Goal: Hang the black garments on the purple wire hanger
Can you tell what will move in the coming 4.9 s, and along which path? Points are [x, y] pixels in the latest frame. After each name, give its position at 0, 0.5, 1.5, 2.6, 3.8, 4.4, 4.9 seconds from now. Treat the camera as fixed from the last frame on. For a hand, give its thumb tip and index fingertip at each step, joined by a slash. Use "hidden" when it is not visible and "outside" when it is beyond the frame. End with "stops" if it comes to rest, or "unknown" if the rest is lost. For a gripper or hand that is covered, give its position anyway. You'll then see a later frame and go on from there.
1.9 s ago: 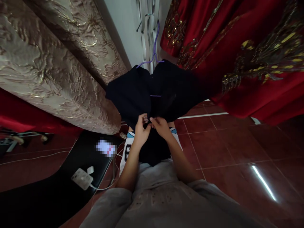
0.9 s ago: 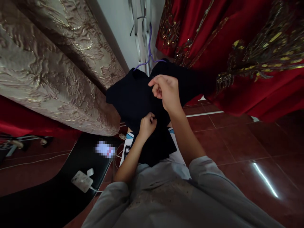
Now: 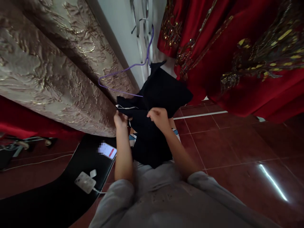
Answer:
black garment: [154, 111] [156, 130] [150, 122] [155, 115] [160, 98] [157, 112] [157, 115]
purple wire hanger: [145, 68] [145, 68] [145, 68] [145, 68] [163, 39] [154, 59] [157, 55]
left hand: [118, 106]/[120, 107] [157, 109]/[157, 109] [107, 102]/[104, 105] [121, 81]/[121, 78] [132, 80]/[132, 63] [139, 98]/[138, 82] [135, 90]/[141, 80]
right hand: [151, 113]/[149, 118] [157, 115]/[150, 114] [162, 94]/[170, 103] [189, 93]/[193, 81] [224, 77]/[214, 74] [188, 117]/[185, 112] [174, 137]/[176, 132]

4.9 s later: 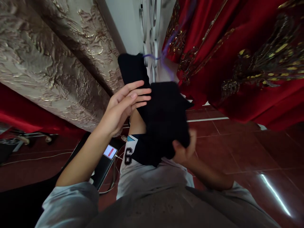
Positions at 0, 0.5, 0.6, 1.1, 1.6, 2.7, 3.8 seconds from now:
black garment: [159, 117] [149, 138] [145, 137] [150, 103] [155, 113] [154, 111] [152, 111]
purple wire hanger: [161, 61] [128, 128] [123, 115] [137, 53] [149, 72] stops
left hand: [140, 93]/[145, 84] [123, 131]/[129, 132] [120, 118]/[124, 119] [128, 105]/[131, 93] [151, 119]/[151, 117] [157, 125]/[149, 121] [152, 125]/[152, 128]
right hand: [174, 139]/[176, 134] [162, 117]/[162, 102] [164, 114]/[158, 114] [196, 60]/[188, 70] [201, 107]/[199, 108] [158, 122]/[156, 124] [151, 123]/[151, 129]

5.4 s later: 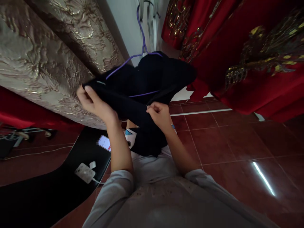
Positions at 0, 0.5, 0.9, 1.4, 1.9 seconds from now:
black garment: [147, 101] [154, 117] [153, 128] [148, 118] [144, 113]
left hand: [92, 91]/[99, 94] [142, 102]/[141, 103] [152, 102]/[153, 101] [125, 120]/[124, 117] [103, 93]/[104, 92]
right hand: [148, 108]/[152, 115] [182, 106]/[180, 107] [149, 114]/[148, 114] [152, 94]/[150, 93] [155, 87]/[163, 95]

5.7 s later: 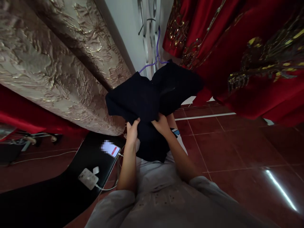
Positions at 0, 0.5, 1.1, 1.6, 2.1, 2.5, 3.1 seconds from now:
black garment: [152, 104] [154, 104] [156, 104] [154, 104] [154, 104] [154, 109] [155, 111]
left hand: [139, 118]/[136, 117] [147, 121]/[146, 119] [154, 123]/[157, 119] [155, 120]/[150, 118] [155, 114]/[156, 111] [154, 94]/[150, 87] [154, 103]/[147, 97]
right hand: [150, 117]/[153, 118] [156, 117]/[159, 125] [155, 122]/[159, 128] [158, 84]/[156, 94] [158, 83]/[156, 93] [156, 93]/[156, 101] [152, 98]/[153, 106]

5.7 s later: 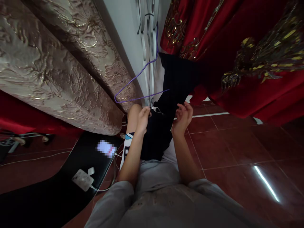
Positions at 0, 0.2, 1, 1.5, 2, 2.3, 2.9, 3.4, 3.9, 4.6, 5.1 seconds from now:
black garment: [164, 111] [166, 107] [159, 119] [162, 123] [160, 131] [160, 128] [155, 126] [151, 121] [153, 116] [156, 110] [159, 108]
left hand: [154, 106]/[154, 110] [169, 115]/[168, 119] [152, 114]/[147, 110] [177, 102]/[179, 90] [167, 116]/[167, 115] [152, 112]/[155, 110] [132, 117]/[133, 117] [120, 106]/[119, 112] [111, 104]/[115, 104] [124, 87]/[128, 87] [121, 73]/[118, 73]
right hand: [182, 107]/[181, 102] [164, 107]/[166, 95] [160, 125]/[161, 126] [171, 128]/[168, 123] [177, 122]/[175, 114] [185, 116]/[187, 110] [180, 106]/[176, 104] [177, 92]/[171, 89] [181, 92]/[184, 96] [202, 81]/[203, 70] unknown

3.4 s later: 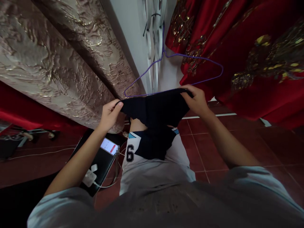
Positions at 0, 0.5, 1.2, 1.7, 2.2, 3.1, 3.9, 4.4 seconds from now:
black garment: [154, 120] [156, 116] [160, 109] [163, 107] [163, 108] [150, 131] [155, 109] [158, 108]
purple wire hanger: [167, 67] [167, 67] [167, 67] [167, 67] [167, 67] [130, 112] [151, 58] [151, 58]
left hand: [124, 105]/[122, 111] [115, 103]/[119, 103] [128, 86]/[132, 86] [126, 72]/[122, 71] [129, 67]/[123, 75] [131, 118]/[134, 119] [126, 108]/[129, 107] unknown
right hand: [182, 92]/[176, 89] [186, 91]/[190, 96] [208, 81]/[210, 69] unknown

